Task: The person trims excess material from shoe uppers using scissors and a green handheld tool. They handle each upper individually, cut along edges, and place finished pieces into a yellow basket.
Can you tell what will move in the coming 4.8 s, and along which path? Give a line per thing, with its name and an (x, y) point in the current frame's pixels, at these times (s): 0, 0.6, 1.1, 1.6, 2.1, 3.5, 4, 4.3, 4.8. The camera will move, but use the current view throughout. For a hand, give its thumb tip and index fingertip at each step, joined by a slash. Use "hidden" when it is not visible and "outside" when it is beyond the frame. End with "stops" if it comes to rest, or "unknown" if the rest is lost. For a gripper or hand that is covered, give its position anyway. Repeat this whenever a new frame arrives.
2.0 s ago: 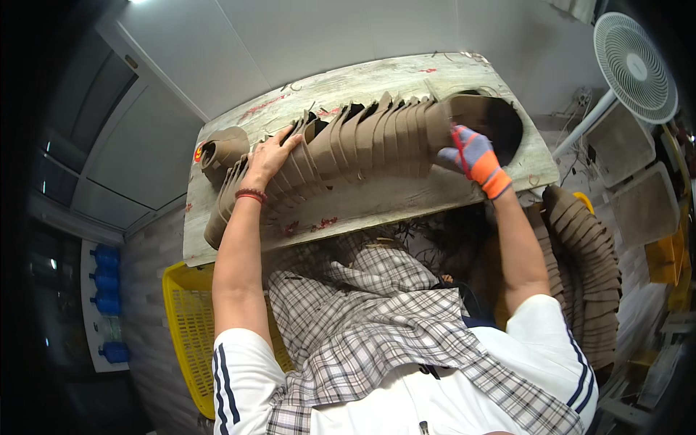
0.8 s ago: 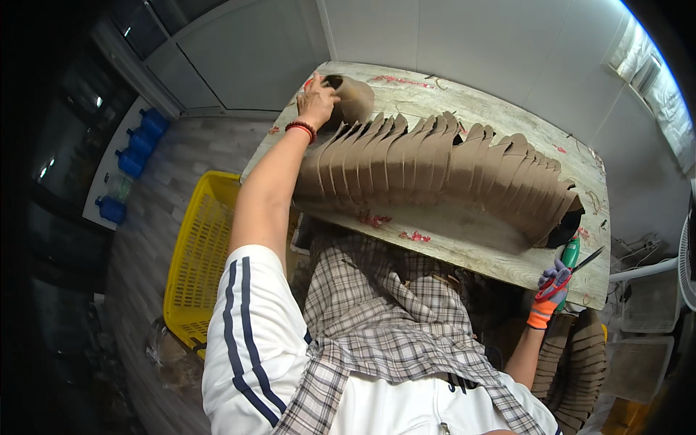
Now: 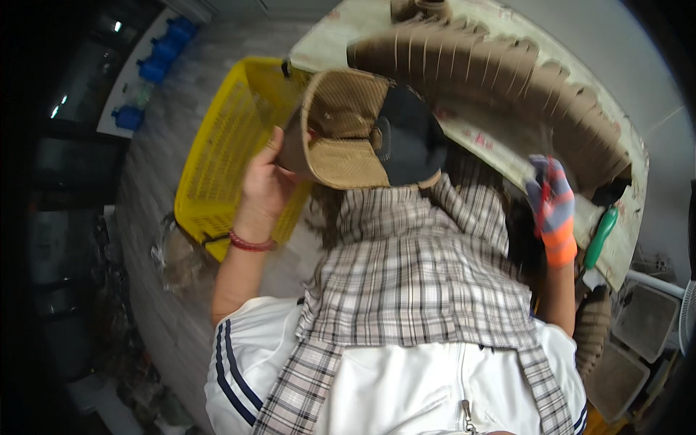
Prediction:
red-handled scissors: (547, 179) (424, 186) (425, 186) (430, 184) (420, 178) (391, 208) (386, 202) (408, 193) (413, 212)
brown shoe upper with black toe lining: (364, 130) (373, 190) (374, 191) (374, 192) (374, 192) (365, 201) (368, 201) (368, 201) (373, 202)
left hand: (272, 127)/(301, 127) (348, 215)/(349, 199) (341, 195)/(349, 189) (349, 192)/(354, 189) (351, 191)/(355, 184) (338, 219)/(340, 212) (330, 209)/(341, 210) (336, 218)/(343, 213) (333, 208)/(345, 207)
right hand: (527, 183)/(537, 160) (435, 195)/(439, 178) (435, 194)/(438, 178) (441, 192)/(446, 178) (431, 188)/(436, 174) (404, 214)/(410, 200) (399, 207)/(404, 192) (422, 202)/(425, 192) (430, 219)/(432, 204)

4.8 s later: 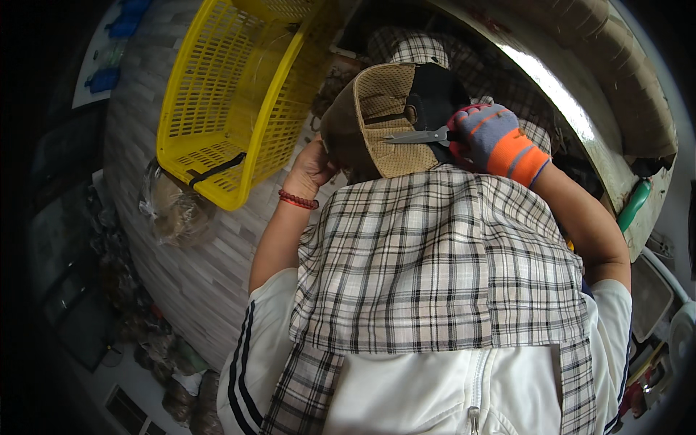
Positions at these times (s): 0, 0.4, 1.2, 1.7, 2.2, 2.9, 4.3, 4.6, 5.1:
red-handled scissors: (437, 135) (450, 134) (439, 132) (430, 131) (419, 134) (440, 123) (441, 111) (430, 103) (418, 121)
brown shoe upper with black toe lining: (387, 120) (389, 120) (389, 124) (389, 122) (388, 122) (387, 111) (388, 110) (385, 107) (379, 105)
left hand: (334, 127)/(350, 125) (340, 132)/(351, 125) (356, 151)/(360, 134) (355, 149)/(361, 133) (352, 150)/(359, 133) (353, 96)/(360, 87) (340, 97)/(358, 87) (343, 88)/(357, 85) (333, 88)/(346, 86)
right hand: (458, 145)/(462, 127) (470, 145)/(472, 129) (457, 143)/(461, 125) (443, 146)/(454, 128) (434, 151)/(449, 135) (453, 111)/(464, 167) (433, 118)/(458, 137) (410, 106)/(450, 137) (402, 134)/(431, 136)

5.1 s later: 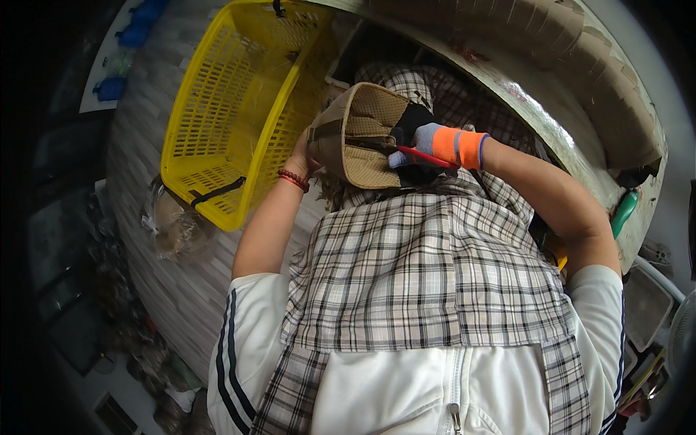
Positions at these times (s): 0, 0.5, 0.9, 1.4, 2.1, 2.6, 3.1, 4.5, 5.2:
red-handled scissors: (402, 150) (473, 152) (574, 128) (640, 211) (625, 174) (634, 203) (441, 131) (422, 117) (411, 120)
long stack of nested brown shoe uppers: (576, 54) (576, 54) (576, 54) (554, 44) (536, 35) (556, 31) stops
brown shoe upper with black toe lining: (370, 135) (291, 144) (478, 74) (641, 226) (626, 160) hidden hidden hidden hidden
brown shoe upper with black toe lining: hidden outside outside outside outside hidden (377, 141) stops
left hand: (328, 119)/(340, 117) (274, 137)/(281, 120) (442, 37)/(455, 34) (533, 11)/outside outside unknown
right hand: (387, 162)/(415, 163) (479, 177)/(475, 173) (548, 136)/(517, 106) (634, 188)/(638, 197) (622, 172)/(618, 160) (630, 196)/(624, 179) (457, 144)/(459, 127) (435, 125)/(440, 111) (427, 128)/(430, 114)

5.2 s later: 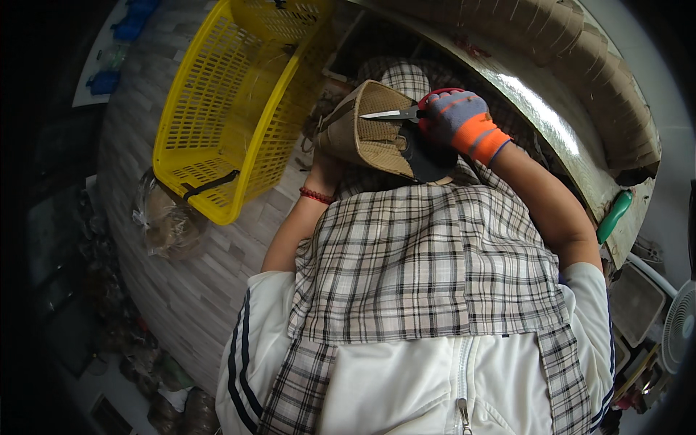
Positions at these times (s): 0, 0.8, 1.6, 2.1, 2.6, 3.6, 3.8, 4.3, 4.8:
red-handled scissors: (411, 113) (420, 157) (432, 152) (389, 147) (407, 140) (408, 149) (403, 151) (394, 154) (412, 133)
brown shoe upper with black toe lining: (381, 130) (373, 138) (371, 140) (366, 141) stops
left hand: (339, 118)/(353, 113) (324, 146)/(337, 140) (326, 152)/(335, 148) (334, 159)/(335, 148) (331, 161)/(334, 150) (339, 165)/(343, 150) (337, 167)/(342, 152) (337, 165)/(342, 152) (316, 134)/(330, 124)
right hand: (427, 121)/(430, 108) (436, 169)/(442, 150) (444, 160)/(448, 148) (406, 155)/(416, 139) (424, 150)/(431, 137) (417, 176)/(429, 143) (416, 165)/(428, 151) (405, 168)/(424, 154) (417, 148)/(444, 160)

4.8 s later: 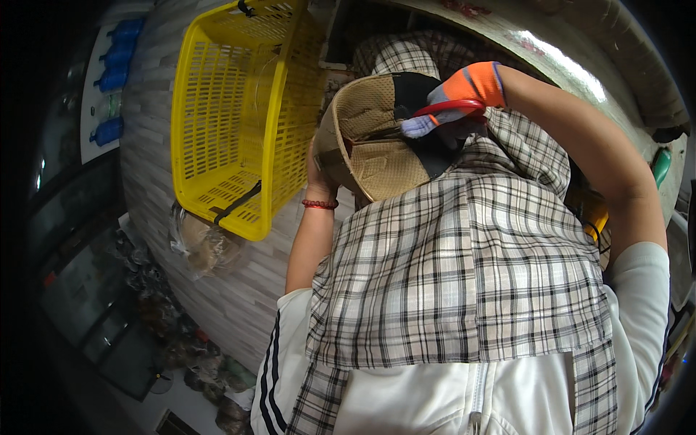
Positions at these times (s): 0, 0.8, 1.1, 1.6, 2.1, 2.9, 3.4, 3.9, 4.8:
red-handled scissors: (419, 115) (426, 134) (425, 131) (416, 129) (410, 138) (407, 134) (405, 129) (485, 129) hidden
brown shoe upper with black toe lining: (378, 135) (377, 133) (375, 126) (375, 111) (372, 98) (376, 99) (379, 99) (296, 120) (685, 199)
left hand: (322, 135)/(335, 121) (333, 125)/(340, 111) (335, 120)/(338, 105) (349, 107)/(349, 83) (342, 108)/(336, 84) (342, 109)/(335, 86) (342, 103)/(338, 82) (266, 114)/(281, 97) unknown
right hand: (428, 131)/(460, 137) (437, 148)/(461, 142) (433, 148)/(450, 134) (453, 107)/(449, 158) (466, 103)/(455, 137) (448, 114)/(464, 134) (438, 108)/(461, 132) (497, 137)/(487, 147) (679, 154)/(684, 163)

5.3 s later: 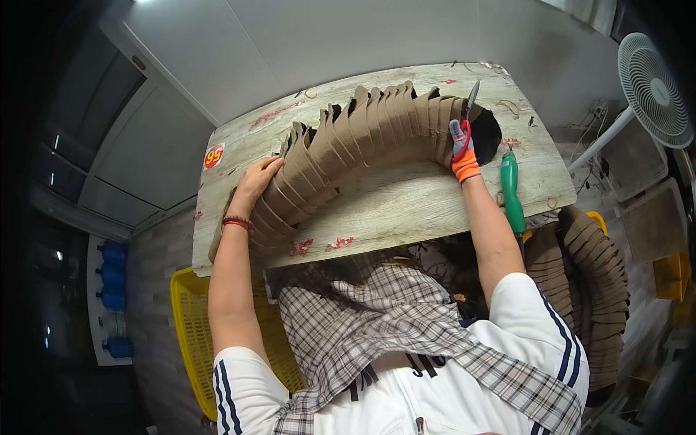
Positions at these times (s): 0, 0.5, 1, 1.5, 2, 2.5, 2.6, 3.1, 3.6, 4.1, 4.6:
red-handled scissors: (467, 114) (479, 192) (394, 210) (393, 221) (393, 221) (393, 221) (393, 221) hidden hidden hidden hidden
long stack of nested brown shoe uppers: (348, 141) (339, 145) (339, 145) (338, 142) (333, 134) (313, 135) (295, 142) (201, 295) (220, 318) (238, 318) (251, 311)
left hand: (281, 159)/(276, 158) (194, 255)/(195, 249) (221, 272)/(225, 266) (225, 245)/(231, 236) (216, 226)/(229, 213) (194, 263)/(203, 248) (187, 284)/(194, 269) (209, 411)/(207, 402) (226, 413)/(226, 406) (222, 389)/(224, 387) (246, 376)/(255, 387)
right hand: (453, 122)/(448, 125) (473, 191)/(479, 191) (423, 203)/(422, 189) (441, 99)/(439, 98) (436, 112)/(428, 107) (431, 84)/(418, 74) (403, 76)/(388, 66) (175, 195)/(176, 211) (190, 261)/(187, 263) (210, 268)/(214, 270) (256, 260)/(257, 252)

